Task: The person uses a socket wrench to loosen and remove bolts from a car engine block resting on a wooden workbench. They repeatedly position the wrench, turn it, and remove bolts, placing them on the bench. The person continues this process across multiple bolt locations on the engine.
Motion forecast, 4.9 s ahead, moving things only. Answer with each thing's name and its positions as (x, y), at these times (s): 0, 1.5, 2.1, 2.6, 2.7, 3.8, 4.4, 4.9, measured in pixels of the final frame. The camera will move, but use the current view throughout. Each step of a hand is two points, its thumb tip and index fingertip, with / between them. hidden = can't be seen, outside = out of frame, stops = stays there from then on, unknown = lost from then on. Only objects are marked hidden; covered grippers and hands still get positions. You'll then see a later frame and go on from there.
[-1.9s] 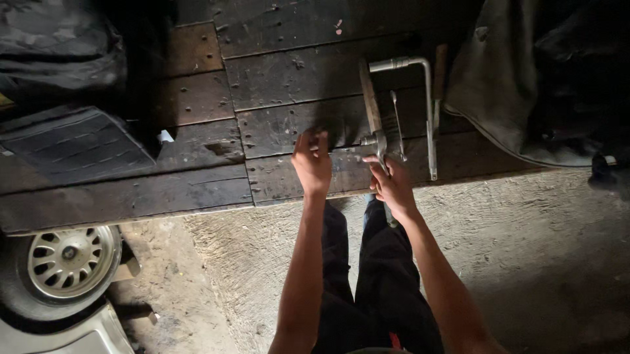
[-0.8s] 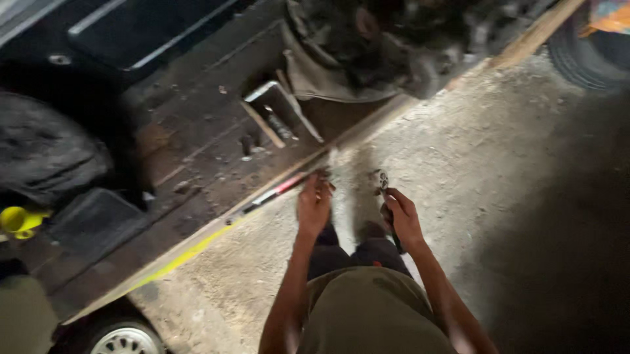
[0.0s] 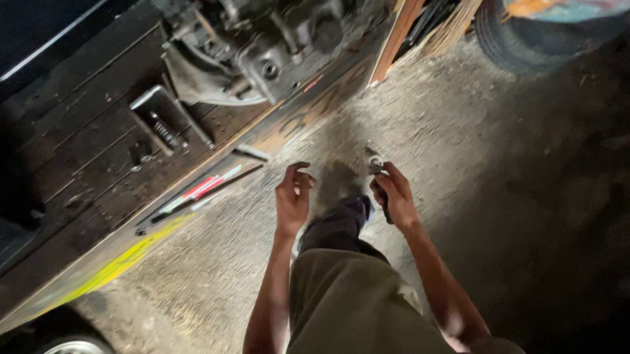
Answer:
ratchet socket wrench: (381, 187) (400, 55) (400, 54) (423, 1) outside (412, 33) (429, 7) (394, 60)
left hand: (302, 174)/(307, 165) (392, 73)/(386, 63) (391, 39)/(381, 22) (390, 47)/(374, 18) (389, 46)/(376, 18) (395, 47)/(375, 23) (392, 40)/(385, 22) (390, 44)/(383, 19)
right hand: (380, 175)/(377, 176) (396, 52)/(389, 45) (401, 43)/(389, 38) (411, 30)/(399, 24) (407, 31)/(399, 23) (402, 45)/(393, 36) (406, 37)/(405, 29) (391, 63)/(384, 62)

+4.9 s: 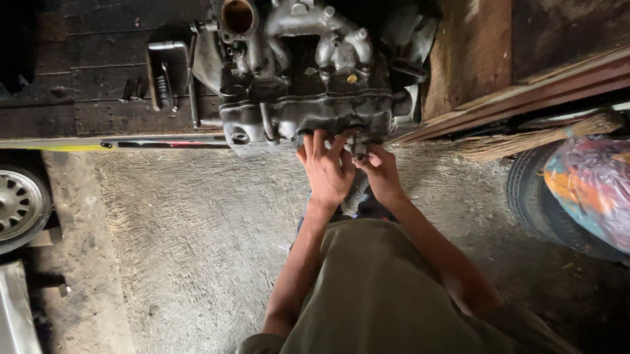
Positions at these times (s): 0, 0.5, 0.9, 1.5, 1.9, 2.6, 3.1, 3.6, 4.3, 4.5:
ratchet socket wrench: (364, 157) (417, 121) (402, 151) (373, 153) (372, 154) (417, 139) (388, 149) (371, 152) (410, 135) (419, 118)
left hand: (346, 153)/(351, 128) (345, 159)/(351, 131) (342, 160)/(347, 127) (342, 157)/(347, 130) (343, 159)/(344, 124) (349, 153)/(348, 123) (354, 138)/(354, 133) (353, 128)/(372, 119) (354, 145)/(362, 127) (359, 136)/(363, 120)
right hand: (358, 159)/(356, 152) (373, 149)/(377, 138) (373, 163)/(376, 154) (365, 154)/(364, 148) (369, 151)/(368, 145) (378, 158)/(384, 144) (367, 153)/(370, 149) (363, 153)/(364, 144) (378, 151)/(380, 142) (393, 147)/(382, 134)

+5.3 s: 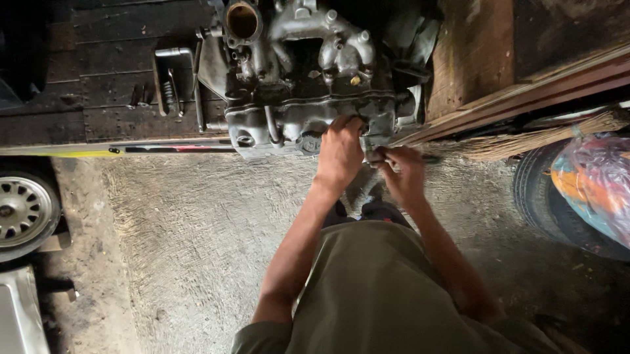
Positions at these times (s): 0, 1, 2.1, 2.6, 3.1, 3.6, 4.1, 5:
ratchet socket wrench: (399, 158) (393, 151) (373, 161) (366, 163) (399, 150) (413, 153) (382, 158) (374, 161)
left hand: (353, 135)/(361, 124) (354, 137)/(361, 127) (357, 133)/(362, 128) (365, 144)/(362, 128) (371, 148)/(365, 131) (357, 129)/(366, 124) stops
right hand: (372, 161)/(375, 151) (372, 152)/(374, 147) (367, 163)/(365, 157) (361, 166)/(362, 155) (376, 157)/(378, 146) (374, 175)/(374, 163) (365, 160)/(369, 151) (377, 152)/(369, 149)

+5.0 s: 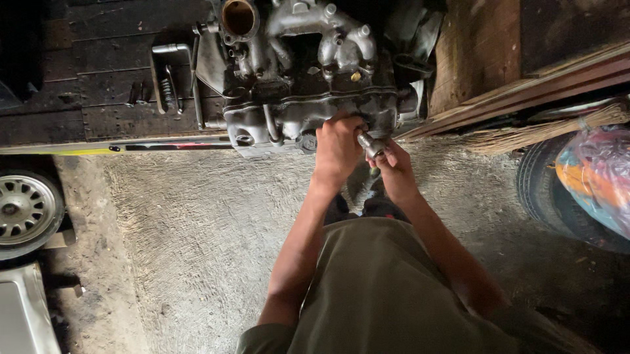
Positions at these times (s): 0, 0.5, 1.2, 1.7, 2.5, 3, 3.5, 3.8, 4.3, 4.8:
ratchet socket wrench: (374, 160) (388, 148) (393, 151) (409, 145) (367, 162) (391, 148) (417, 123) (398, 148) (369, 165) (377, 159)
left hand: (357, 131)/(364, 123) (355, 130)/(363, 123) (358, 129)/(366, 123) (359, 130)/(364, 122) (357, 131)/(363, 124) (358, 128)/(364, 121) (357, 128)/(363, 119) (357, 129)/(365, 123) (350, 138)/(367, 121) (343, 132)/(356, 123)
right hand: (376, 151)/(368, 148) (370, 154)/(374, 145) (370, 156)/(372, 146) (380, 158)/(379, 147) (368, 159)/(365, 151) (371, 151)/(370, 144) (393, 151)/(374, 145) (377, 154)/(376, 146) (375, 163)/(374, 145) (374, 155)/(367, 150)

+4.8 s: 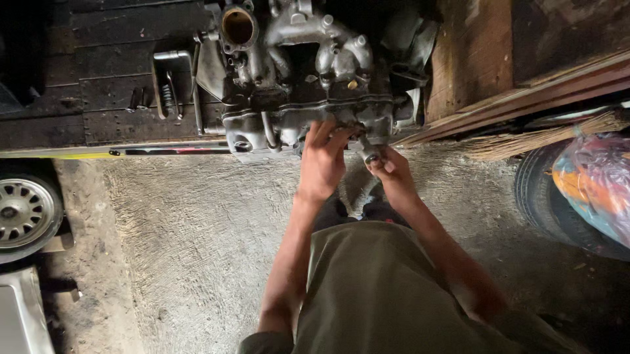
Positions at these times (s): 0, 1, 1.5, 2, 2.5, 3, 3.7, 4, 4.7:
ratchet socket wrench: (375, 162) (371, 156) (376, 149) (415, 124) (412, 136) (407, 174) (402, 159) (403, 161) (398, 164)
long dark bolt: hidden hidden hidden hidden (357, 126) (357, 126) (357, 126) (361, 134) (359, 142)
left hand: (341, 135)/(354, 126) (299, 171)/(293, 161) (307, 180)/(304, 170) (311, 177)/(312, 168) (322, 176)/(323, 162) (354, 147)/(346, 132) (358, 147)/(345, 133) (352, 147)/(350, 137) (363, 158)/(337, 148)
right hand: (372, 158)/(365, 153) (365, 158)/(363, 151) (373, 149)/(366, 140) (380, 142)/(373, 139) (375, 160)/(361, 145) (389, 168)/(397, 162) (376, 147)/(378, 138) (379, 149)/(382, 138) (373, 149)/(377, 139)

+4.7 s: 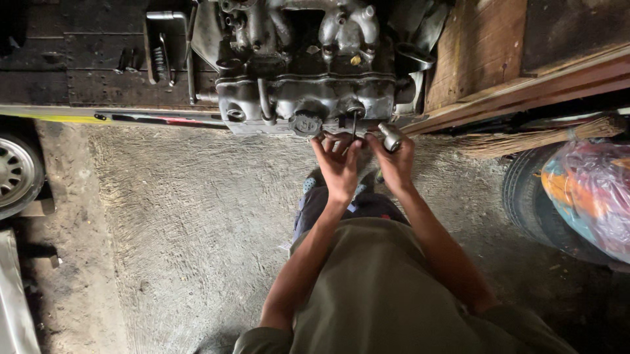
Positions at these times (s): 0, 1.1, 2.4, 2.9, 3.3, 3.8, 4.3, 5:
ratchet socket wrench: (392, 153) (373, 168) (177, 162) (133, 126) (140, 103) (171, 75) (181, 82) (204, 158)
long dark bolt: (354, 126) (328, 164) (175, 160) (157, 120) (173, 91) (202, 76) (209, 88) (209, 88)
left hand: (357, 144)/(331, 131) (315, 194)/(309, 184) (109, 184)/(102, 181) (71, 127)/(61, 118) (82, 76)/(74, 66) (142, 48)/(136, 40) (154, 52)/(147, 40) (139, 114)/(138, 103)
right hand: (369, 136)/(374, 126) (352, 160)/(349, 154) (160, 156)/(162, 154) (120, 115)/(121, 113) (131, 89)/(136, 94) (164, 61)/(168, 61) (175, 70)/(178, 74) (213, 145)/(217, 140)

